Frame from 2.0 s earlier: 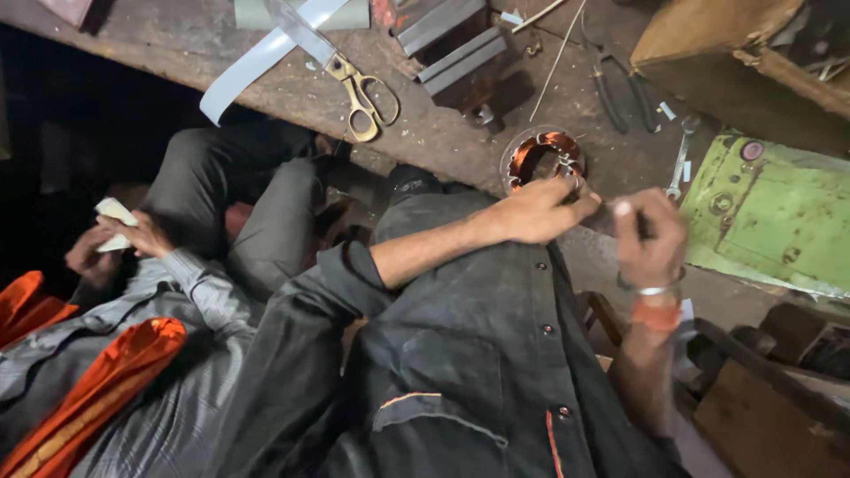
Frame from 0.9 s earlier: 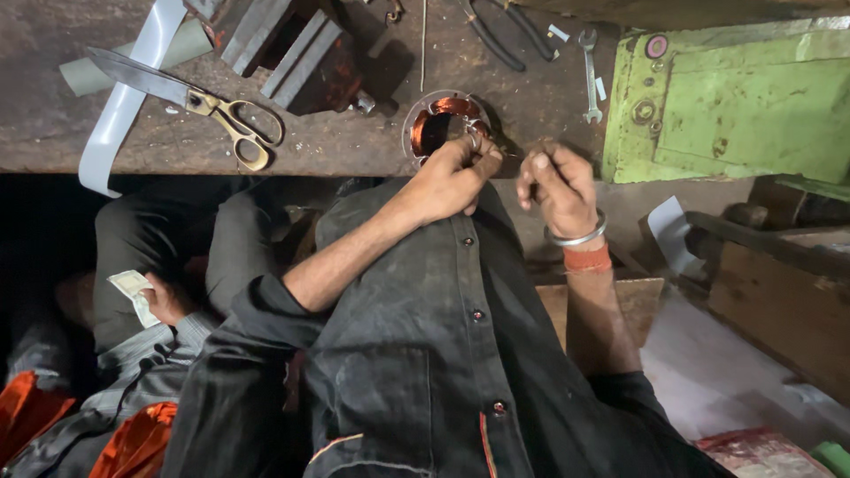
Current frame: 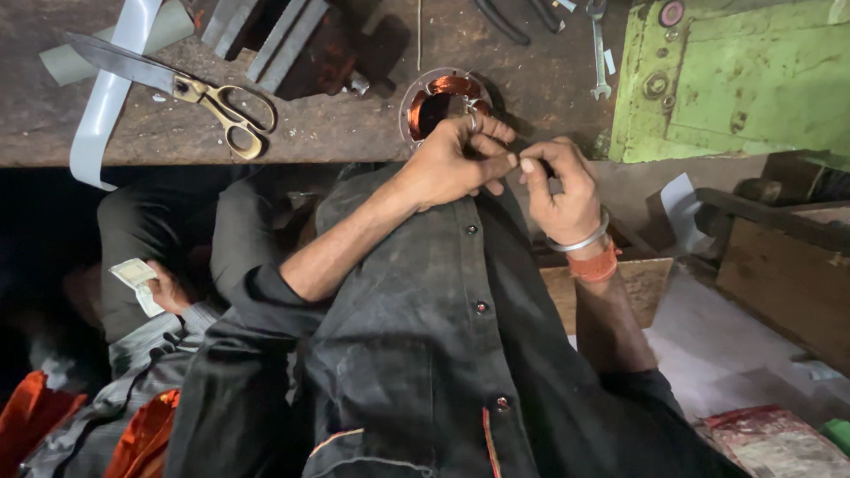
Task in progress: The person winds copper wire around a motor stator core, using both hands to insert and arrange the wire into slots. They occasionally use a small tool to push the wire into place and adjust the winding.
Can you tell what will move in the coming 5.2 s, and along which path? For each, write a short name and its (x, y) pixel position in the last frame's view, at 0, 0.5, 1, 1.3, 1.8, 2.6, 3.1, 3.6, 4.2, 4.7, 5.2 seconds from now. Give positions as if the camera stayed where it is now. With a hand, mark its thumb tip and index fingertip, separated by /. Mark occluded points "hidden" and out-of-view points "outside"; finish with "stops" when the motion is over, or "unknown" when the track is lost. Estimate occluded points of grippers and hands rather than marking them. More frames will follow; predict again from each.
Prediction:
left hand: (512, 162)/(511, 140) (511, 160)/(499, 152) (511, 162)/(500, 157) (510, 175)/(503, 148) (516, 143)/(509, 161) (516, 132)/(507, 148) (502, 163)/(515, 143) (512, 160)/(510, 151) (510, 159)/(510, 149) (502, 169)/(510, 146) (502, 155)/(512, 146)
right hand: (527, 161)/(530, 157) (539, 156)/(527, 163) (533, 167)/(529, 157) (534, 165)/(540, 161) (518, 168)/(522, 160) (550, 168)/(536, 177) (542, 157)/(537, 160) (557, 156)/(543, 161) (652, 165)/(649, 163) (522, 165)/(525, 161) (516, 167)/(518, 164)

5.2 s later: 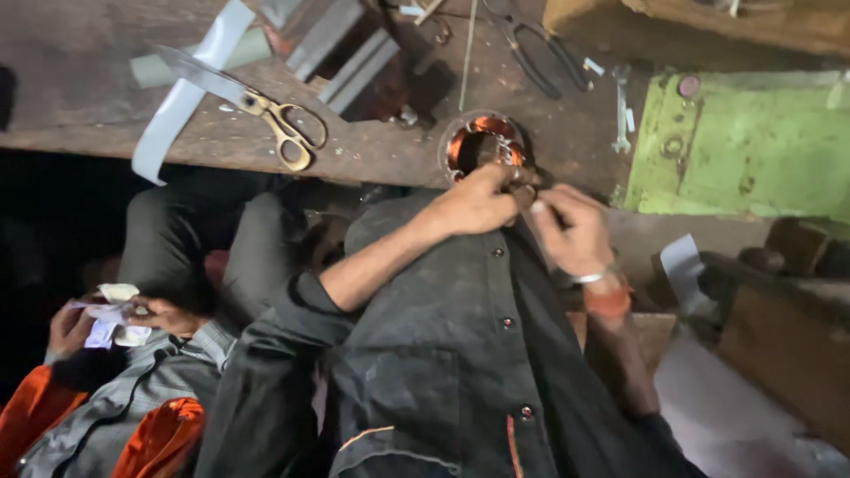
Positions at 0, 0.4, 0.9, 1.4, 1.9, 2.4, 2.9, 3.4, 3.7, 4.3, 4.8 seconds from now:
motor stator with copper windings: (483, 149) (483, 148) (482, 148) (501, 149) (500, 156) (502, 154) (494, 147) (496, 154) (487, 150) (491, 153) (483, 149)
left hand: (528, 192)/(538, 185) (526, 183)/(534, 180) (522, 185)/(532, 179) (504, 149)/(510, 123) (498, 118)/(516, 109) (498, 120)/(523, 120) (512, 117)/(529, 132) (510, 109)/(533, 123) (512, 124)/(541, 117) (506, 119)/(527, 117) (510, 110)/(524, 134)
right hand: (540, 204)/(542, 201) (532, 200)/(530, 197) (542, 173)/(545, 164) (521, 120)/(512, 108) (517, 115)/(514, 103) (520, 122)/(521, 113) (529, 107)/(530, 97) (522, 125)/(524, 115) (525, 107)/(523, 97) (529, 120)/(525, 113) (517, 120)/(501, 99)

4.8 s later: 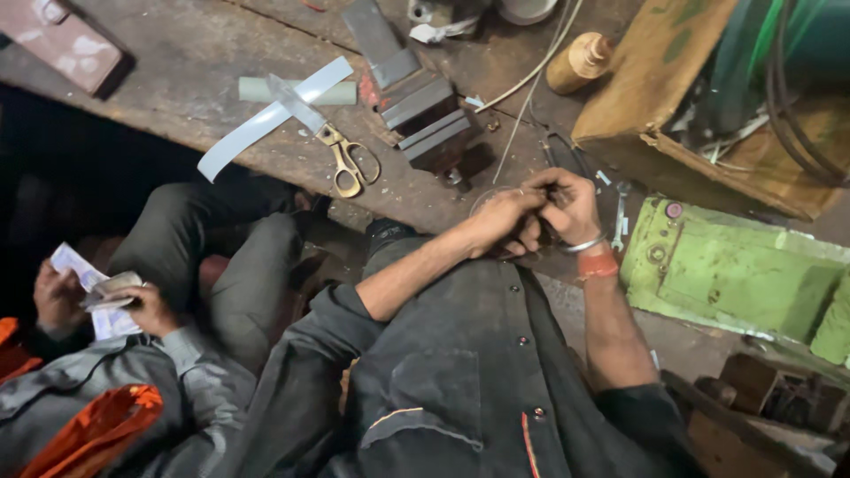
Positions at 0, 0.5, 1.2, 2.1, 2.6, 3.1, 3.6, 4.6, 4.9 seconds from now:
pale green paper roll: (297, 92) (297, 92) (297, 92) (287, 84) (346, 215) (386, 304) hidden hidden hidden
brass-handled scissors: (329, 135) (329, 135) (329, 135) (245, 92) (242, 107) stops
left hand: (538, 195)/(544, 216) (545, 204)/(553, 212) (344, 133)/(266, 88) (253, 91)/(242, 70) (200, 100)/(194, 92) (384, 299)/(387, 300) (339, 174)/(345, 165) (337, 136)/(340, 135) (338, 164)/(343, 164)
right hand: (540, 204)/(531, 185) (545, 208)/(539, 186) (410, 178)/(426, 80) (302, 151)/(301, 92) (381, 232)/(374, 219) (409, 321)/(415, 308) (391, 200)/(431, 157) (403, 178)/(445, 144) (398, 183)/(444, 149)

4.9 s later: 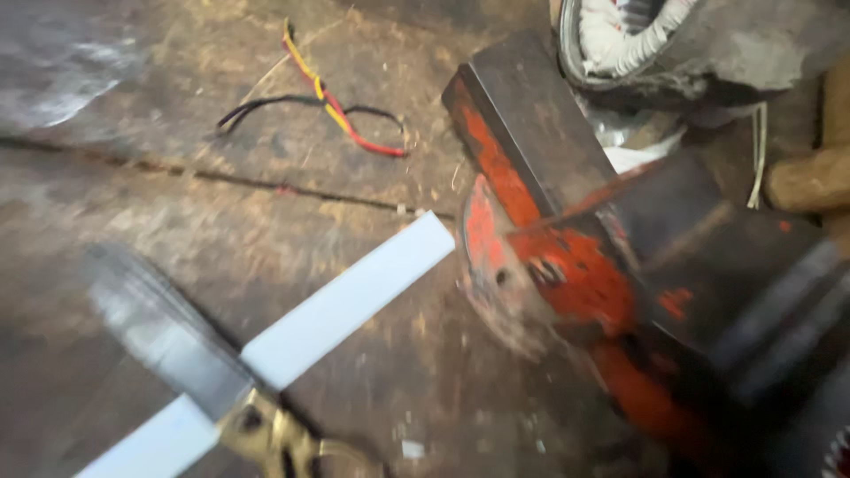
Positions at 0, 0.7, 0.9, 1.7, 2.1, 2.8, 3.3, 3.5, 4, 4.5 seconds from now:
motor stator with copper windings: outside outside outside outside outside outside (825, 452) (813, 455) stops
red and grey bench vise: (651, 272) (651, 272) (651, 272) (651, 272) (762, 356) outside stops
left hand: (324, 339)/(329, 335) outside outside outside outside outside outside outside outside outside
right hand: (563, 420)/(643, 341) outside outside outside outside outside outside outside outside outside

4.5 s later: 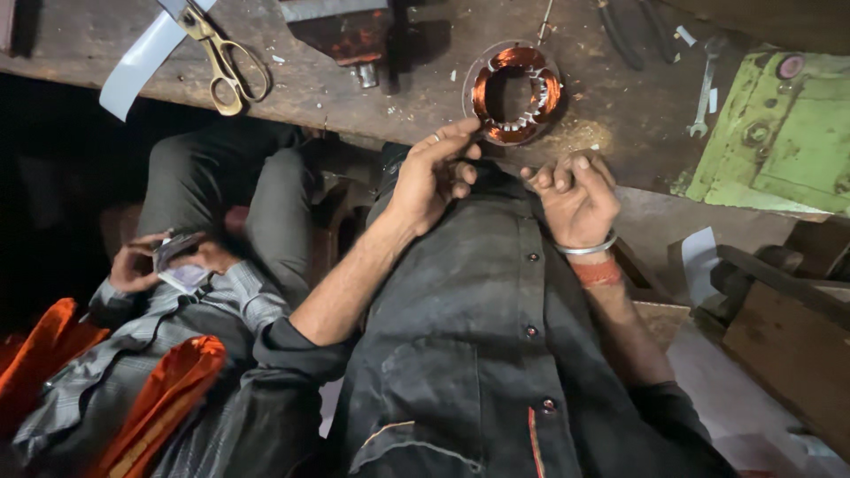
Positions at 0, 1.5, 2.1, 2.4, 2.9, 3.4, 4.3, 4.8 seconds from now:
motor stator with copper windings: (513, 93) (514, 89) (515, 90) (514, 89) (509, 87) (511, 76) stops
left hand: (458, 139)/(473, 125) (501, 146)/(503, 134) (506, 147)/(512, 136) (502, 146)/(508, 134) (476, 148)/(499, 125) (444, 130)/(496, 86) (488, 132)/(489, 120) (496, 132)/(501, 116)
right hand: (585, 161)/(575, 175) (520, 142)/(522, 121) (521, 154)/(522, 122) (521, 142)/(518, 125) (615, 113)/(620, 98) (526, 128)/(528, 107) (505, 121)/(512, 112) (523, 120)/(522, 110)

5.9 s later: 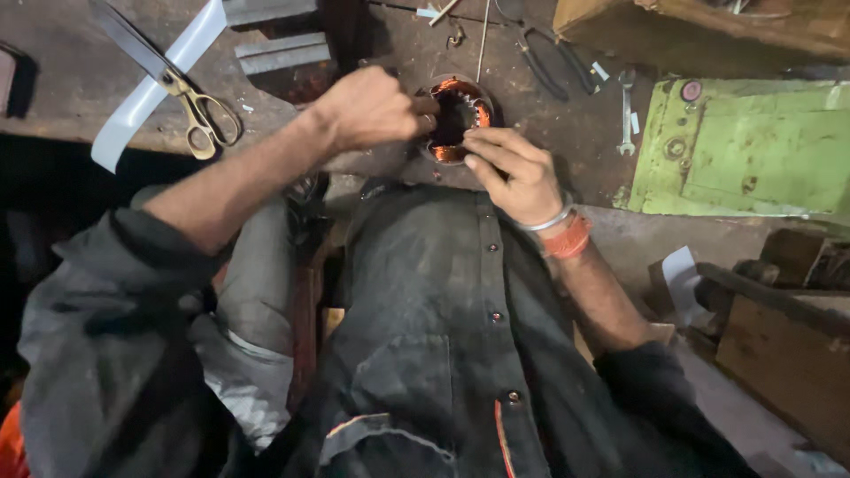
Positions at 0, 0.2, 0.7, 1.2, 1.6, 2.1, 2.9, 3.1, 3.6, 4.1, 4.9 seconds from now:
motor stator with copper windings: (456, 119) (452, 113) (453, 112) (455, 113) (455, 116) (454, 103) (453, 101) (455, 100) (456, 101) stops
left hand: (407, 117)/(417, 111) (408, 162)/(437, 136) (438, 164)/(442, 153) (433, 168)/(438, 147) (447, 166)/(449, 149) (426, 121)/(434, 111) (450, 150)/(453, 131) (443, 145)/(445, 141) (458, 150)/(465, 127) (421, 114)/(425, 110) (433, 162)/(436, 148)
right hand: (471, 156)/(469, 138) (455, 162)/(460, 142) (457, 170)/(457, 151) (470, 166)/(471, 149) (546, 145)/(545, 133) (468, 152)/(469, 129) (475, 144)/(473, 115) (474, 146)/(469, 133) (519, 135)/(521, 124) (493, 158)/(496, 139) (470, 157)/(469, 143)

